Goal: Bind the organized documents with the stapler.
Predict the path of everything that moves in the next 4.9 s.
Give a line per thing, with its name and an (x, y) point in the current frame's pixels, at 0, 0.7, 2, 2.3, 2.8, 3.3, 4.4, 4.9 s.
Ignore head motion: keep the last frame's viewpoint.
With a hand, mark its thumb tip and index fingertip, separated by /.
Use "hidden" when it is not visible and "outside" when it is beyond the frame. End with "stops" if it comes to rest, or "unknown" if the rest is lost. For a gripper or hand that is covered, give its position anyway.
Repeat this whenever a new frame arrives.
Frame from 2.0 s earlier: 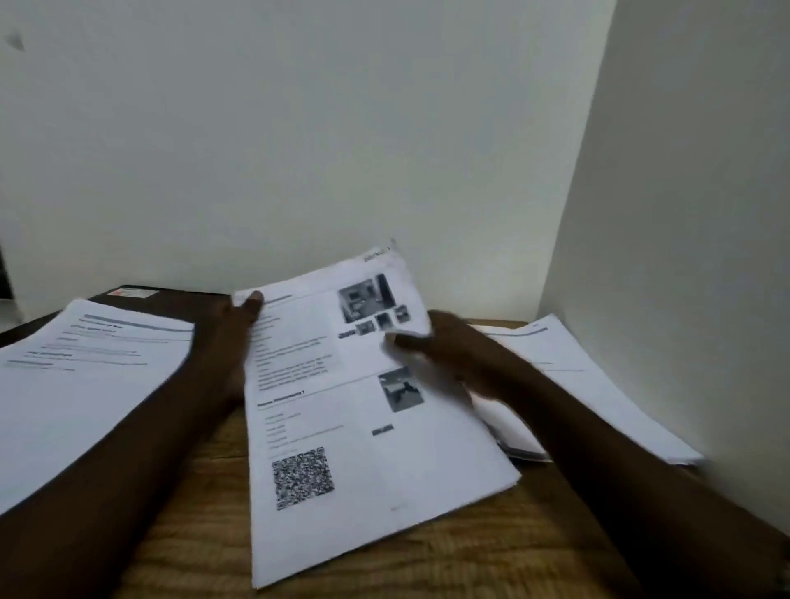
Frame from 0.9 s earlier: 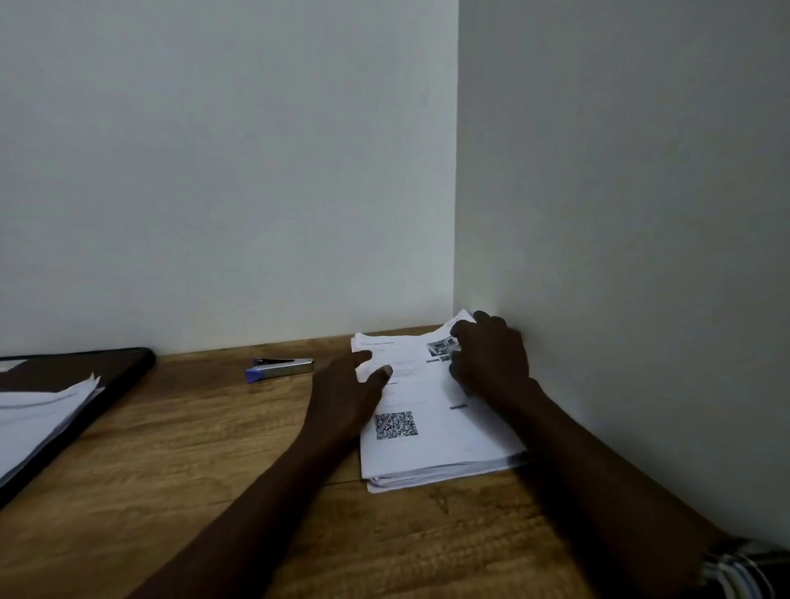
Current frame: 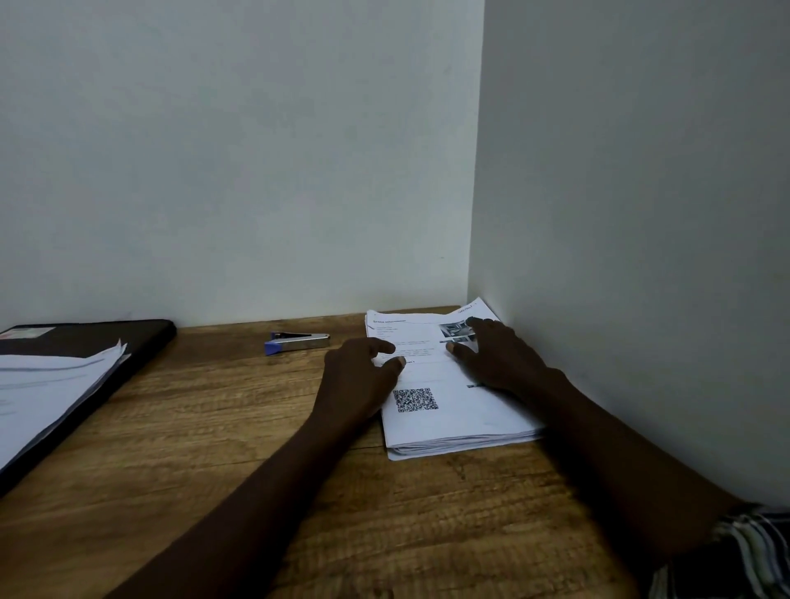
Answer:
printed document set with photos and QR code: (442, 374) (402, 379) stops
text-only printed document set: (37, 393) (37, 393) outside (35, 352) (152, 285) (165, 272) (253, 410) (272, 432)
left hand: (399, 353)/(391, 341) (329, 325)/(321, 298) outside outside/(20, 313) (144, 234)/(140, 207) (155, 241)/(150, 211) (192, 315)/(206, 330) (203, 333)/(222, 341)
right hand: (450, 343)/(468, 320) (364, 292)/(388, 283) (83, 418)/(102, 419) (159, 343)/(163, 321) (250, 237)/(254, 204) (267, 240)/(269, 216) (300, 323)/(309, 332) (324, 322)/(335, 329)

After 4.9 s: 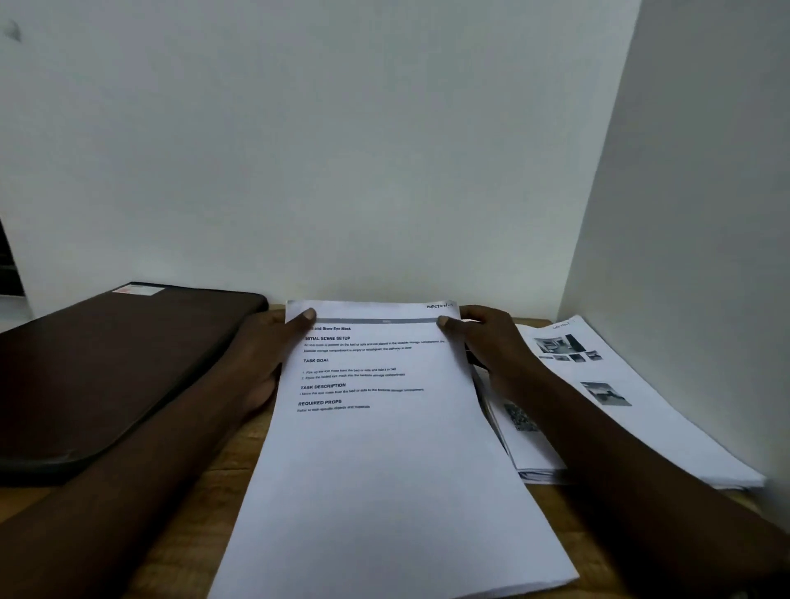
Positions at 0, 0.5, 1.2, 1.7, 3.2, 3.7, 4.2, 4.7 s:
left hand: (314, 314)/(326, 324) (305, 319)/(316, 323) (304, 317)/(313, 321) (298, 312)/(307, 313) (300, 305)/(310, 304) stops
right hand: (434, 319)/(439, 329) (439, 322)/(450, 309) (449, 320)/(454, 311) (444, 310)/(463, 300) (438, 303)/(471, 292) (438, 299)/(454, 309) (440, 287)/(438, 309) (434, 308)/(457, 297)

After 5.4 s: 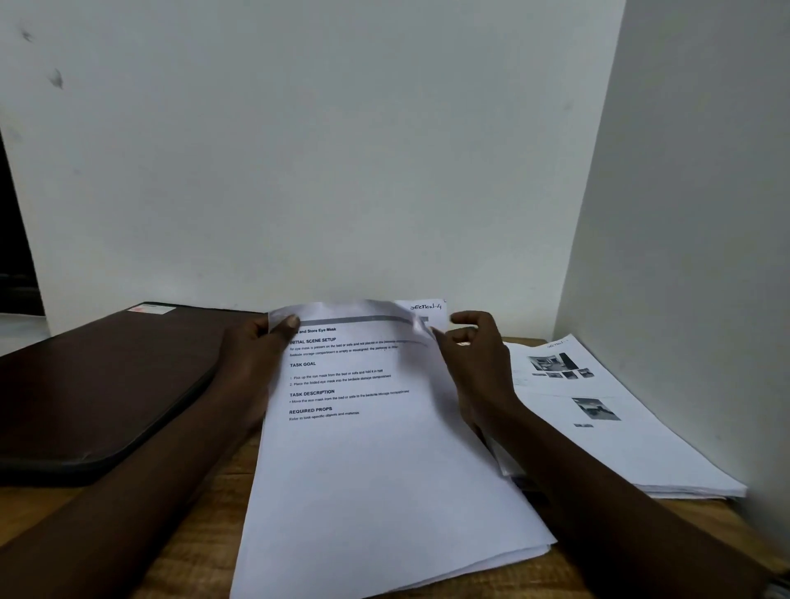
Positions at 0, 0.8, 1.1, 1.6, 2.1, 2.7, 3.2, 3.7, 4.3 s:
text-only printed document set: (375, 430) (370, 425) (372, 425) (365, 395) (366, 231) (374, 282) (372, 280) (376, 399) (365, 442)
left hand: (297, 323)/(306, 322) (290, 324)/(297, 327) (293, 320)/(303, 321) (288, 293)/(306, 292) (307, 223)/(308, 186) (330, 265)/(328, 232) (321, 261)/(338, 233) (315, 307)/(329, 317) (294, 327)/(303, 328)
right hand: (426, 324)/(448, 320) (422, 327)/(424, 336) (428, 314)/(459, 302) (402, 341)/(406, 358) (421, 201)/(428, 181) (418, 234)/(426, 216) (421, 231)/(413, 222) (421, 353)/(404, 352) (435, 316)/(427, 322)

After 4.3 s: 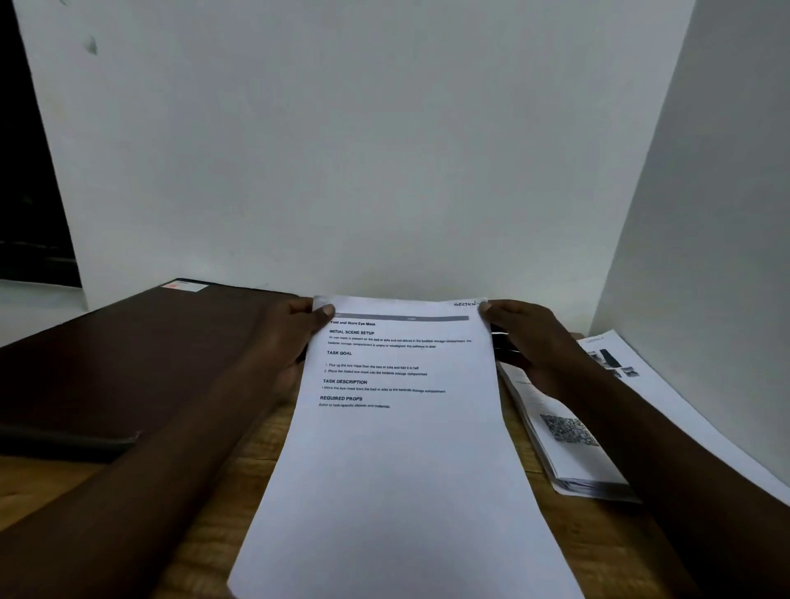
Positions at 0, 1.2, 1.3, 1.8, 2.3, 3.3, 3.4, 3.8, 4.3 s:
text-only printed document set: (402, 432) (416, 452) (416, 453) (418, 450) (412, 454) (400, 448) stops
small blue and silver stapler: hidden (416, 339) (416, 339) (403, 311) (373, 339) (365, 338) stops
left hand: (332, 312)/(341, 314) (343, 346)/(340, 342) (344, 347)/(340, 340) (345, 351)/(340, 345) (347, 343)/(344, 341) (368, 360)/(362, 339) (365, 361)/(361, 342) (364, 355)/(350, 344) (353, 348)/(345, 345)
right hand: (479, 307)/(469, 313) (441, 331)/(437, 312) (417, 338)/(420, 316) (397, 314)/(399, 314) (368, 347)/(364, 327) (366, 340)/(359, 330) stops

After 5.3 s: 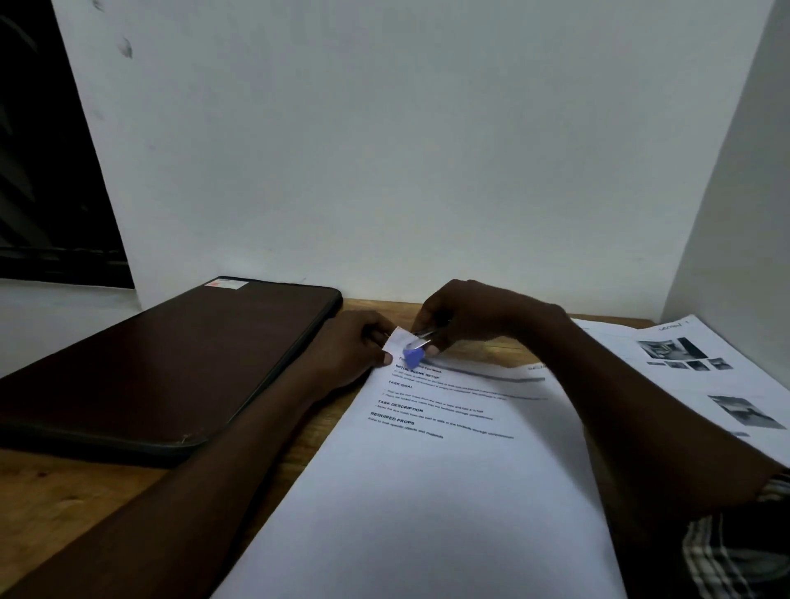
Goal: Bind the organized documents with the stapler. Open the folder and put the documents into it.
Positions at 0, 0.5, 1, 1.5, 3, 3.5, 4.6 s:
text-only printed document set: (451, 455) (447, 457) (445, 459) (443, 462) (570, 368) (691, 402) (657, 371)
small blue and silver stapler: (422, 346) (449, 317) (446, 332) (445, 331) hidden (435, 332) (435, 332)
left hand: (388, 361)/(398, 336) (396, 344)/(399, 341) (391, 340)/(398, 344) (390, 345)/(385, 340) (460, 303)/(462, 302) (618, 355)/(603, 338) (536, 331)/(518, 327)
right hand: (429, 352)/(415, 334) (451, 327)/(445, 317) (453, 334)/(446, 322) (444, 337)/(446, 322) (677, 359)/(662, 353) outside/(789, 357) (603, 336)/(595, 317)

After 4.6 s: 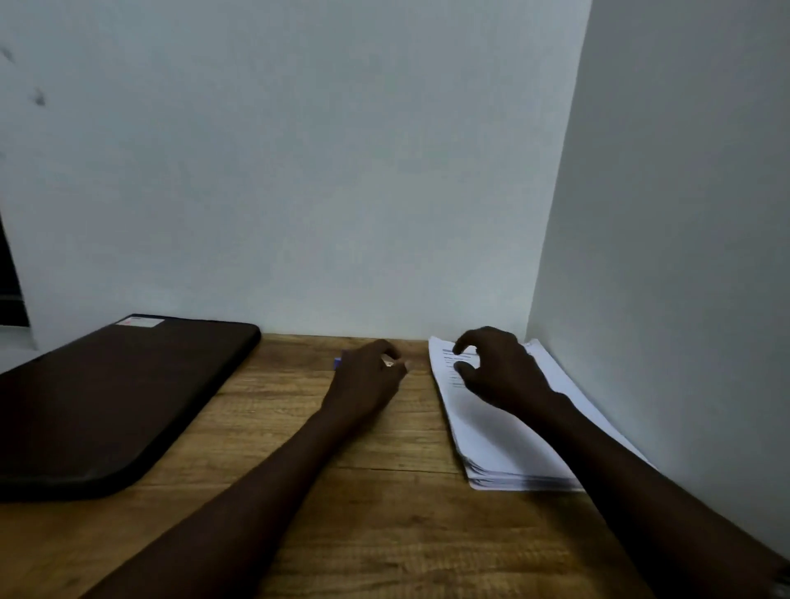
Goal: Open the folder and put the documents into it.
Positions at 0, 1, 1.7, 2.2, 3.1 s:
small blue and silver stapler: (339, 362) (368, 345) (368, 338) stops
brown and black zippered folder: (105, 393) (105, 393) (105, 393) (105, 393) (132, 405)
left hand: (410, 359)/(401, 356) (302, 343)/(301, 342) (300, 342)/(302, 342) (202, 293)/(203, 290) (93, 365)/(57, 365)
right hand: (459, 361)/(455, 346) (388, 341)/(382, 342) (381, 337)/(384, 328) (278, 309)/(307, 298) (195, 360)/(240, 339)

